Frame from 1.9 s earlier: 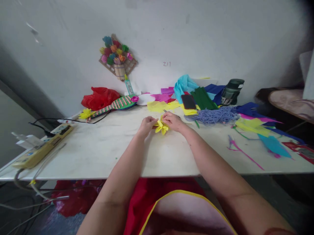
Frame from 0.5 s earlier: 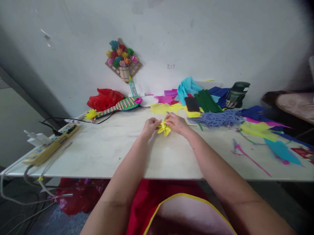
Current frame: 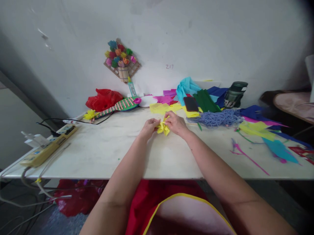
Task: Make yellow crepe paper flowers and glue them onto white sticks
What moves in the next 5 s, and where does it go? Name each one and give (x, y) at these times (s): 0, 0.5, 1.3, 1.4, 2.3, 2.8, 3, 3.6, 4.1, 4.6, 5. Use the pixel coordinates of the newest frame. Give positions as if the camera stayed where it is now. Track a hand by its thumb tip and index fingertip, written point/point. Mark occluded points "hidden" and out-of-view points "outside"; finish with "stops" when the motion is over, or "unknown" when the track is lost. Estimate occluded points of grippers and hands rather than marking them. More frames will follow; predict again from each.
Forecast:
yellow crepe paper flower: (163, 128) (164, 127) (163, 127) (162, 127) (157, 118) (158, 119) (158, 120) (159, 122) (161, 124) (163, 126) (162, 128)
left hand: (162, 121)/(158, 123) (160, 119)/(159, 121) (160, 127)/(161, 119) (159, 127)/(160, 119) (155, 122)/(152, 111) (156, 122)/(156, 114) (156, 122)/(156, 114) (158, 123)/(158, 116) (158, 125)/(159, 117) (160, 128)/(163, 121) (161, 128)/(165, 122)
right hand: (165, 122)/(165, 125) (165, 122)/(165, 122) (165, 123)/(162, 121) (166, 124)/(162, 119) (173, 120)/(171, 119) (169, 118)/(171, 121) (170, 119)/(171, 122) (170, 119)/(170, 121) (171, 120)/(171, 121) (168, 121)/(168, 118) (166, 124)/(163, 120)

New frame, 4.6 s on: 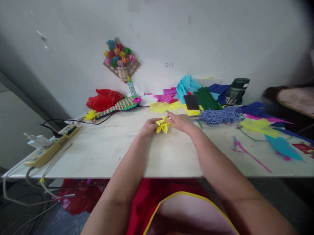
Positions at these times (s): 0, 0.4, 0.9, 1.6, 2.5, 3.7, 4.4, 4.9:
left hand: (160, 127)/(163, 119) (161, 127)/(165, 121) (162, 128)/(165, 123) (162, 120)/(163, 123) (162, 118)/(163, 124) (163, 121)/(162, 124) stops
right hand: (169, 120)/(168, 117) (167, 122)/(164, 119) (165, 122)/(163, 120) (168, 121)/(164, 119) (166, 122)/(163, 120) stops

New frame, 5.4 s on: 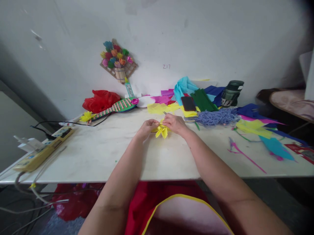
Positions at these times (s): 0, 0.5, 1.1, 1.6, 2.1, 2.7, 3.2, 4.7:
yellow crepe paper flower: (161, 131) (162, 130) (161, 130) (161, 129) (160, 128) (162, 126) (162, 126) (155, 117)
left hand: (160, 125)/(159, 125) (160, 123)/(158, 126) (159, 123)/(158, 125) (158, 122)/(157, 125) (157, 124)/(159, 122) (161, 127)/(159, 122) (160, 126)/(158, 120) (153, 122)/(150, 115)
right hand: (163, 123)/(162, 124) (163, 124)/(163, 124) (163, 123)/(161, 123) (163, 123)/(162, 124) (163, 122)/(163, 124) (164, 121)/(164, 123) (165, 121)/(164, 124) (169, 119)/(167, 118)

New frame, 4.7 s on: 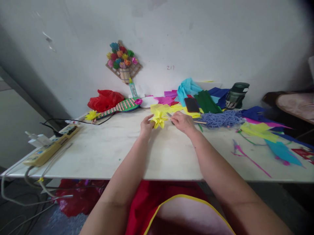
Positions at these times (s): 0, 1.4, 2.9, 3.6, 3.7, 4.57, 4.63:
yellow crepe paper flower: (159, 117) (161, 121) (167, 126) (162, 125) (162, 125) (163, 131) (163, 131)
thin white stick: (185, 120) (184, 121) (185, 119) (176, 120) (175, 121) (171, 122) (171, 122)
left hand: (156, 122)/(154, 115) (158, 123)/(157, 116) (162, 121)/(165, 120) (161, 122)/(160, 119) (161, 122)/(160, 119) (164, 126)/(165, 123) (164, 127)/(165, 124)
right hand: (172, 119)/(171, 119) (171, 120)/(170, 121) (173, 119)/(170, 117) (167, 119)/(175, 125) (166, 121)/(174, 126) (168, 125)/(168, 127) (167, 125)/(168, 127)

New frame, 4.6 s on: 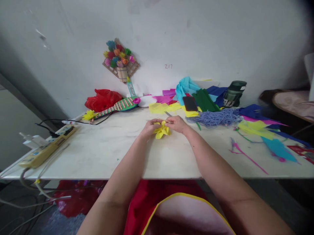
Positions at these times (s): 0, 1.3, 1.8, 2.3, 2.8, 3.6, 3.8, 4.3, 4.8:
right hand: (166, 124)/(167, 126) (166, 123)/(168, 126) (166, 122)/(167, 124) (166, 117)/(167, 121) (166, 121)/(164, 120) (167, 124)/(164, 123) stops

